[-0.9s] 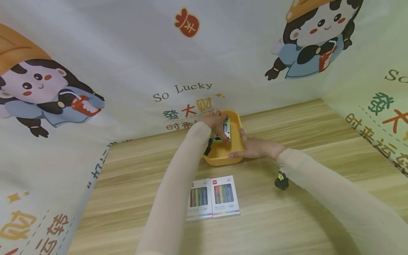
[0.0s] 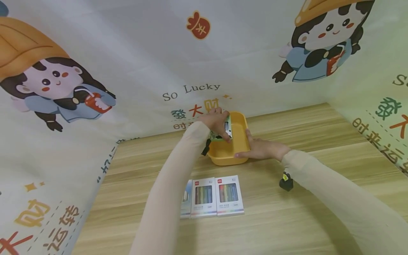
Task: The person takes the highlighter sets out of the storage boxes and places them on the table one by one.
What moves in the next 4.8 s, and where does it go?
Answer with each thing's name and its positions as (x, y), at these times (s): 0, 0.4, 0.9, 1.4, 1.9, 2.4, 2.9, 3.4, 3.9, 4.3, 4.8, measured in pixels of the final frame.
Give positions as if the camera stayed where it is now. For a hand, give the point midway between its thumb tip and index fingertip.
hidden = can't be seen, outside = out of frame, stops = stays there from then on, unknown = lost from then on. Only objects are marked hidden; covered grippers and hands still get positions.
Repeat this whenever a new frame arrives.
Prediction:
green panda highlighter set: (222, 128) (219, 131) (212, 132) (205, 137) (198, 141) (191, 144) (183, 148) (177, 150) (171, 154) (167, 157) (160, 163)
left hand: (223, 128) (221, 129) (215, 131) (208, 134) (202, 138) (195, 142) (189, 145) (183, 147) (177, 151) (173, 153) (166, 159)

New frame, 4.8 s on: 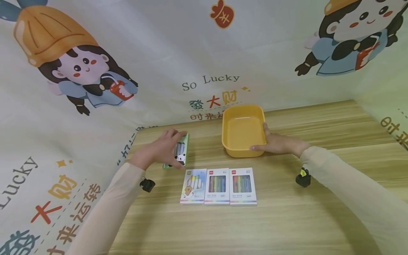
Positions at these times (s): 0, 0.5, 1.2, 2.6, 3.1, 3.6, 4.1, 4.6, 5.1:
green panda highlighter set: (177, 152) (172, 159) (171, 169) (171, 185) stops
left hand: (183, 148) (179, 156) (178, 164) (178, 180) stops

